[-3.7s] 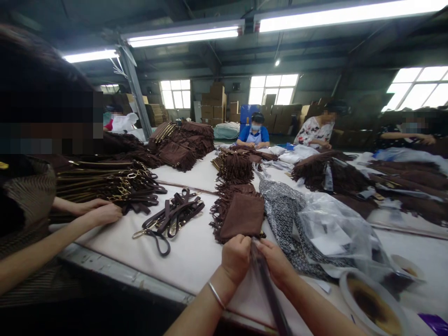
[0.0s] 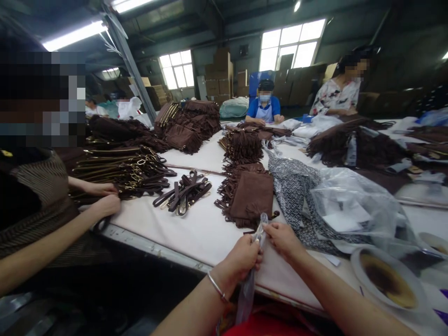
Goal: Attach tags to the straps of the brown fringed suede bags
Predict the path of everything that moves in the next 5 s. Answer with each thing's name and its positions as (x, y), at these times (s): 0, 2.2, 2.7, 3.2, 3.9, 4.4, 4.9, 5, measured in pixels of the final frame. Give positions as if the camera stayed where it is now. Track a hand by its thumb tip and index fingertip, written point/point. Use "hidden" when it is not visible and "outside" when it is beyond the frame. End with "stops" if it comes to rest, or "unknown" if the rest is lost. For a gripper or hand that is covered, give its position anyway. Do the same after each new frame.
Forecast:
brown strap in clear plastic sleeve: (251, 271) hidden (260, 232) (259, 238) (257, 238) (253, 262) (250, 271) (250, 271)
right hand: (262, 224)/(269, 234) (427, 241)/(431, 247) (434, 272)/outside (266, 248)/(275, 260) (257, 245)/(265, 254) (262, 252)/(258, 257) (259, 250)/(254, 252) (258, 249)/(254, 251)

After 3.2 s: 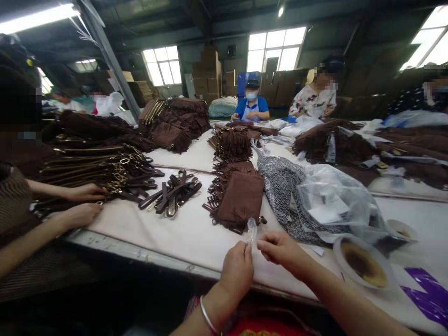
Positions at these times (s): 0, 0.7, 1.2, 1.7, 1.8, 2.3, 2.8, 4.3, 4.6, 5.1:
brown strap in clear plastic sleeve: (251, 235) (249, 235) (246, 260) (244, 269) (244, 269) (245, 242) (240, 251) (247, 250) (243, 260) (241, 265)
left hand: (249, 246)/(251, 257) (245, 242)/(250, 255) (245, 243)/(249, 253) (245, 246)/(249, 257) (245, 246)/(249, 258) (241, 252)/(246, 266) (240, 255)/(244, 262) (243, 257)/(242, 267) (240, 256)/(242, 264) (244, 253)/(245, 263)
right hand: (257, 245)/(266, 256) (248, 243)/(256, 251) (254, 249)/(250, 254) (250, 247)/(246, 250) (250, 246)/(245, 249) (253, 241)/(254, 248) (242, 245)/(233, 255) (247, 263)/(244, 264) (258, 266)/(247, 261) (258, 246)/(259, 250)

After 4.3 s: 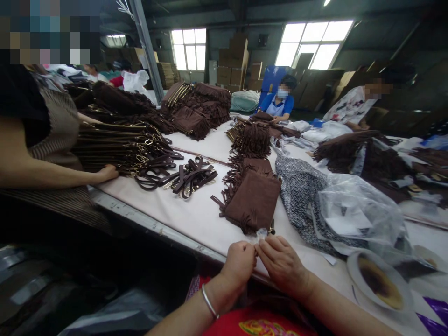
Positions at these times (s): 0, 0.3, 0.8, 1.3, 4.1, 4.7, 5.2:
brown strap in clear plastic sleeve: (258, 243) (253, 251) (249, 254) (255, 239) (229, 223) stops
small clear plastic sleeve: hidden hidden hidden hidden (355, 207) (293, 247) (292, 242)
left hand: (255, 247)/(254, 256) (253, 245)/(254, 254) (257, 244)/(256, 254) (255, 246)/(256, 254) (285, 235)/(279, 238) (285, 235)/(284, 237) (284, 237)/(282, 241)
right hand: (260, 254)/(255, 254) (271, 259)/(260, 252) (271, 241)/(271, 244) (262, 246)/(262, 256) (366, 205)/(358, 208) (306, 248)/(303, 251) (309, 231)/(301, 236)

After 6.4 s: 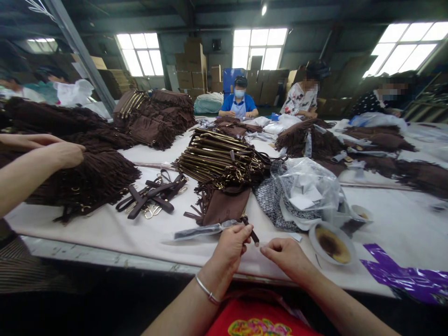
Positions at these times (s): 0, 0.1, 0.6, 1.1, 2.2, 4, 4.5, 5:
small clear plastic sleeve: (263, 257) (263, 257) (264, 258) (263, 257) (262, 259) (229, 253) (225, 258) (228, 262)
left hand: (254, 226)/(251, 234) (254, 226)/(251, 234) (254, 224)/(251, 233) (253, 227)/(250, 233) (253, 228)/(251, 233) (211, 229)/(211, 240) (219, 243)/(221, 253) (225, 257)/(229, 262)
right hand: (262, 249)/(270, 261) (263, 250)/(271, 262) (262, 253)/(272, 264) (260, 248)/(268, 261) (258, 253)/(264, 263) (224, 237)/(228, 248) (217, 240)/(221, 251) (227, 250)/(230, 260)

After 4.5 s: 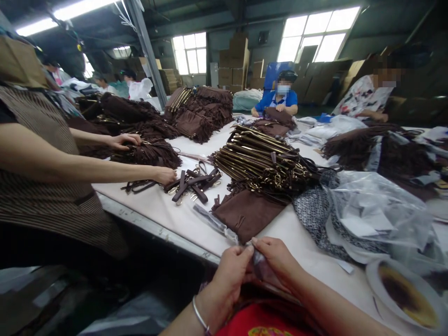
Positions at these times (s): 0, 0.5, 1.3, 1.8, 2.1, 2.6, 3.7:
small clear plastic sleeve: (259, 261) (261, 266) (264, 269) stops
left hand: (256, 245)/(254, 255) (259, 260)/(262, 266) (261, 257)/(267, 262) (258, 257)/(265, 262) stops
right hand: (253, 240)/(255, 253) (261, 254)/(263, 264) (265, 255)/(268, 265) (264, 261)/(266, 269) (265, 259)/(265, 267) (258, 255)/(263, 264) (255, 252)/(261, 258)

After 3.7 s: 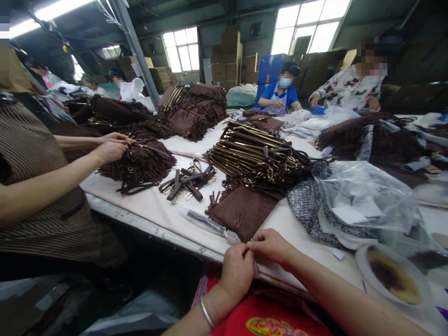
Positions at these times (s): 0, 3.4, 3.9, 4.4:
small clear plastic sleeve: (254, 261) hidden hidden (252, 248)
right hand: (248, 245)/(254, 250) (439, 234)/(434, 241) outside (340, 269)/(346, 280)

